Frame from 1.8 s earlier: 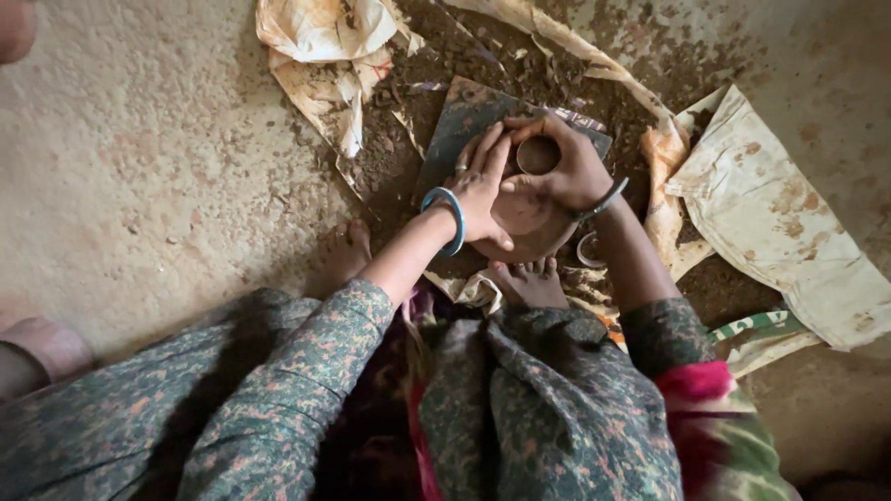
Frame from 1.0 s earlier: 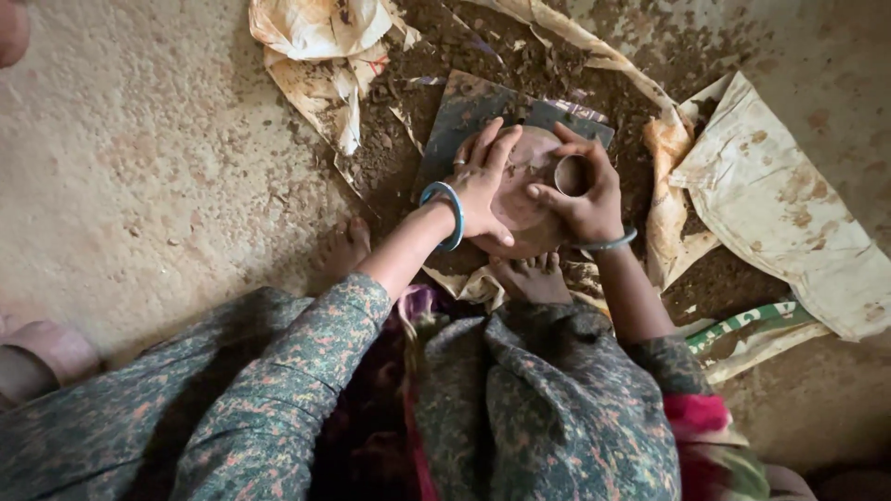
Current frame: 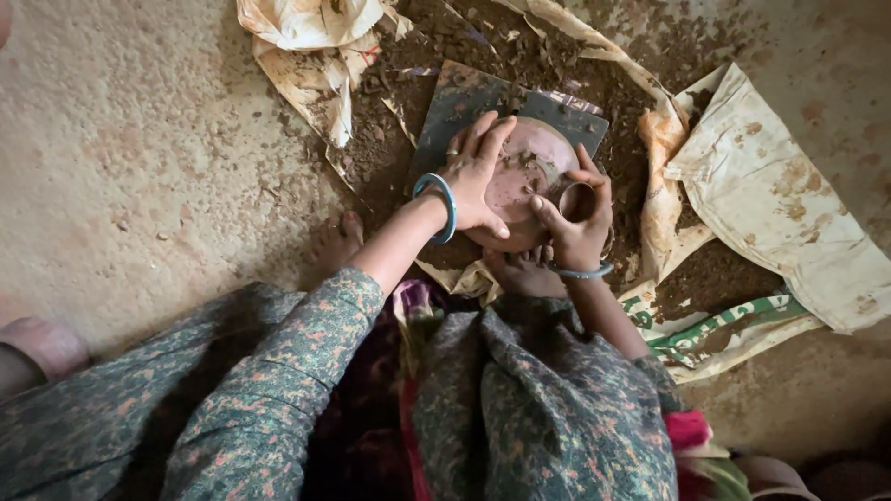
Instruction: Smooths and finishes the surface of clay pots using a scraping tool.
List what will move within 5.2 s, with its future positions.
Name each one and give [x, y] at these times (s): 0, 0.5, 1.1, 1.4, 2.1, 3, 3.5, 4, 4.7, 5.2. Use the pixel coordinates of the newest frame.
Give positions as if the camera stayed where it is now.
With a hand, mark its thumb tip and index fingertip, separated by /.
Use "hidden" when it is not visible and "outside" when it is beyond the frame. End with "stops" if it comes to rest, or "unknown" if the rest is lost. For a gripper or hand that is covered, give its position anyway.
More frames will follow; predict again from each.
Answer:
metal ring scraper: [575, 203] [535, 154] [588, 201] [572, 173] [586, 213] [531, 154] [587, 228] [620, 230] [519, 149] [538, 173]
left hand: [504, 236]/[511, 116] [505, 235]/[510, 119] [504, 235]/[510, 117] [503, 236]/[510, 117] [499, 234]/[506, 115] [501, 232]/[507, 116] [499, 234]/[506, 112] [544, 242]/[561, 177] [512, 241]/[480, 117] [511, 237]/[488, 122]
right hand: [534, 200]/[570, 173] [508, 187]/[519, 137] [548, 201]/[579, 178] [528, 186]/[558, 152] [539, 207]/[575, 184] [502, 186]/[517, 132] [547, 227]/[583, 201] [599, 245]/[624, 197] [510, 187]/[497, 122] [523, 202]/[535, 141]

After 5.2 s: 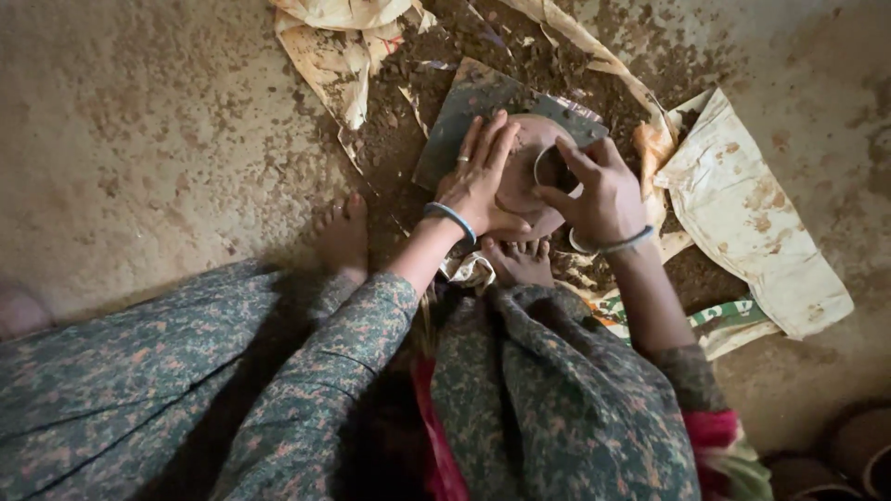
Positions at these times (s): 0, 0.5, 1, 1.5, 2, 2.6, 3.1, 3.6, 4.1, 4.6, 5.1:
metal ring scraper: [557, 170] [572, 192] [565, 207] [546, 138] [560, 259] [502, 202] [618, 242] [537, 232] [510, 229] [678, 255] [616, 205]
left hand: [520, 232]/[510, 119] [518, 232]/[511, 118] [514, 237]/[515, 122] [512, 240]/[497, 120] [506, 235]/[475, 124] [496, 234]/[476, 130] [498, 237]/[479, 133] [496, 233]/[481, 131] [491, 225]/[481, 130] [620, 259]/[608, 187] [512, 145]/[485, 126]
right hand: [540, 196]/[558, 139] [534, 196]/[565, 138] [539, 226]/[572, 177] [529, 161]/[548, 113] [531, 254]/[556, 220] [485, 227]/[500, 176] [581, 244]/[603, 201] [532, 251]/[537, 210] [504, 246]/[513, 207] [664, 265]/[694, 237] [603, 209]/[616, 185]

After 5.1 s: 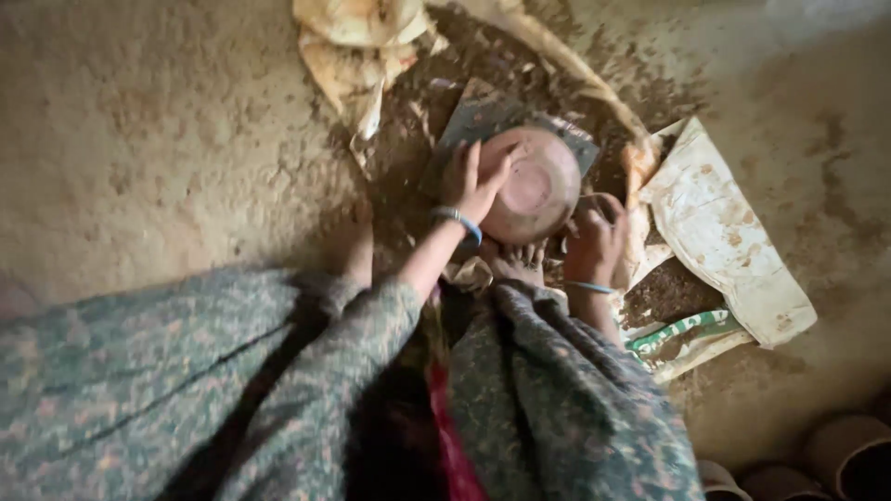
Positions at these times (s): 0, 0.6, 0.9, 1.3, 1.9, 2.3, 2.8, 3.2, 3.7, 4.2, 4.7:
round clay pot: [523, 184] [589, 193] [611, 148] [654, 322] [631, 374] [575, 358] [608, 354] [628, 387] [625, 373] [652, 402] [644, 381]
metal ring scraper: [596, 214] [695, 216] [709, 301] outside outside [655, 496] [656, 490] outside outside outside [829, 350]
left hand: [500, 161]/[476, 144] [553, 152]/[559, 162] [590, 117]/[580, 137] [618, 274]/[645, 247] [574, 277]/[597, 245] [476, 213]/[530, 207] [520, 205]/[575, 209] [525, 247]/[595, 233] [499, 242]/[574, 227] [514, 284]/[575, 274] [595, 279]/[643, 251]
right hand: [584, 218]/[595, 196] [679, 226]/[705, 194] [636, 317]/[743, 258] [800, 370]/outside [872, 368]/outside [587, 499]/[703, 460] [595, 491]/[705, 445] outside/[693, 462] outside/[700, 455] outside [858, 389]/[826, 326]

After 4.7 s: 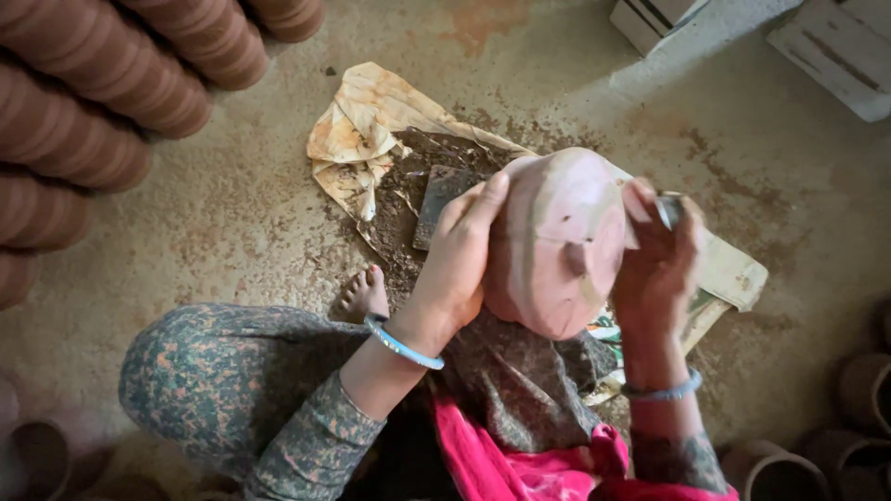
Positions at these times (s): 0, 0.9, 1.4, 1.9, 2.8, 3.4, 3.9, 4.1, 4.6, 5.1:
round clay pot: [553, 244] [514, 311] [486, 335] [485, 336] [484, 349] [483, 336] [480, 338] [484, 332] [488, 331] [574, 282]
metal ring scraper: [668, 213] [640, 303] [597, 345] [552, 335] [543, 353] [590, 344] [528, 339] [592, 314] [574, 352] [719, 215]
left hand: [493, 178]/[525, 174] [448, 220]/[479, 239] [498, 234]/[509, 264] [500, 237]/[511, 254] [505, 246]/[514, 263] [485, 233]/[502, 257] [486, 233]/[500, 256] [478, 229]/[493, 255] [480, 228]/[500, 255] [572, 218]/[582, 248]
right hand: [690, 226]/[663, 202] [667, 325]/[646, 270] [580, 380]/[591, 294] [541, 378]/[538, 290] [540, 397]/[515, 307] [554, 371]/[597, 292] [506, 379]/[505, 297] [539, 364]/[558, 281] [530, 364]/[582, 300] [674, 233]/[741, 161]

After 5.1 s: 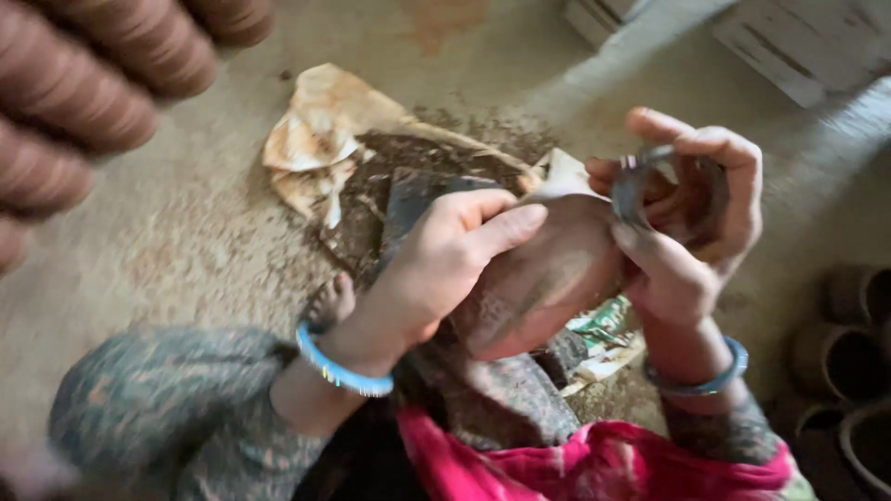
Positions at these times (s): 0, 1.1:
round clay pot: [536, 274] [521, 245]
metal ring scraper: [668, 199] [550, 339]
left hand: [530, 209]/[543, 239] [467, 212]/[492, 216]
right hand: [627, 220]/[686, 145] [533, 334]/[554, 303]

